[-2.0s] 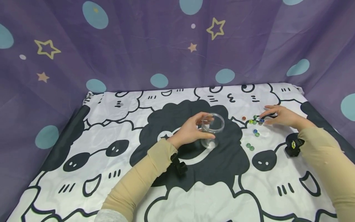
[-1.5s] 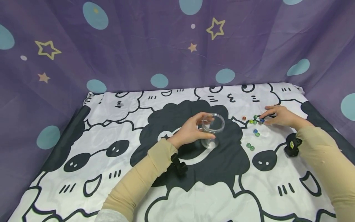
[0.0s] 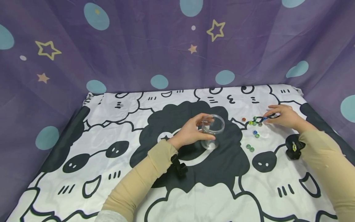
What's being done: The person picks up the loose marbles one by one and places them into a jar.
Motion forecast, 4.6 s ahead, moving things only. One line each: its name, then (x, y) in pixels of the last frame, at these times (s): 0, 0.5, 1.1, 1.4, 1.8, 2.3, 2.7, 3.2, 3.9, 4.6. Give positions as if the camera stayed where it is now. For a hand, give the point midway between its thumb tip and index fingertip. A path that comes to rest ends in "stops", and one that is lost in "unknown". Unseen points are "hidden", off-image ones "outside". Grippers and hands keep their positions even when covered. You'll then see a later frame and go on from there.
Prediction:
dark blue marble: (265, 119) (263, 113) (260, 110) (257, 109) (255, 106) (248, 106) (242, 108) (231, 113) (219, 119) hidden
right hand: (261, 119) (259, 115) (256, 112) (254, 110) (251, 107) (245, 107) (239, 111) (228, 116) (214, 120) (218, 120)

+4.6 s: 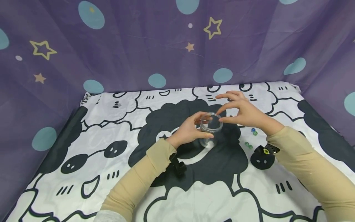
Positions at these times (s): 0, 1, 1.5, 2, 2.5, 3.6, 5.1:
right hand: (215, 118) (230, 116) (235, 119) (244, 116) (252, 112) (255, 120) (255, 124)

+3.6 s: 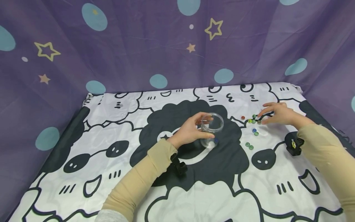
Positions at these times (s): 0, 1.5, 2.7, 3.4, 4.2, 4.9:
clear multicolored swirl marble: (259, 122) (260, 121) (259, 120) (259, 113) (255, 110) (247, 109)
right hand: (256, 121) (256, 124) (256, 121) (255, 115) (250, 110) (242, 111)

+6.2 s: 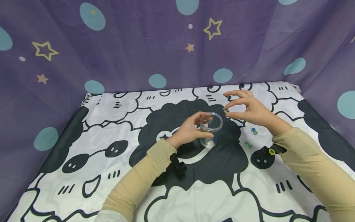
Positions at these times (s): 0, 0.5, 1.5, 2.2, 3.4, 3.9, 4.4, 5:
clear multicolored swirl marble: (226, 112) (218, 115) hidden hidden hidden hidden hidden hidden
right hand: (222, 114) (214, 117) (219, 116) (229, 113) (247, 108) (249, 110) (250, 115) (250, 116)

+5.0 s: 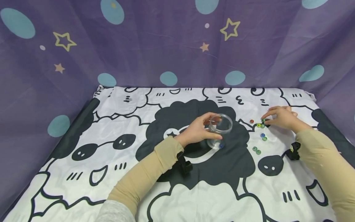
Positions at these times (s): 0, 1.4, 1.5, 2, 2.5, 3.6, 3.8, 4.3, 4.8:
green glass marble: (263, 121) (264, 111) (262, 110) (254, 108) (245, 110) (229, 117) (227, 117) (224, 131) (221, 145)
right hand: (260, 121) (259, 112) (258, 111) (250, 110) (241, 112) (225, 119) (224, 119) (226, 118) (233, 117)

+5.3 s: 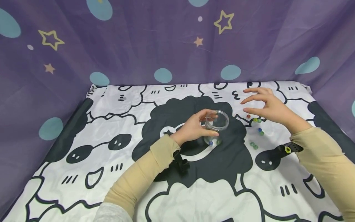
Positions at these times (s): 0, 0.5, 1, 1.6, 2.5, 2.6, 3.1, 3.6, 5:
yellow-green glass marble: (259, 121) (259, 121) (259, 121) (259, 121) (259, 121) (259, 121) (259, 121) (259, 120) (261, 110)
right hand: (239, 109) (250, 104) (258, 101) (260, 109) (256, 119) (256, 120) (255, 122) (256, 122) (256, 111)

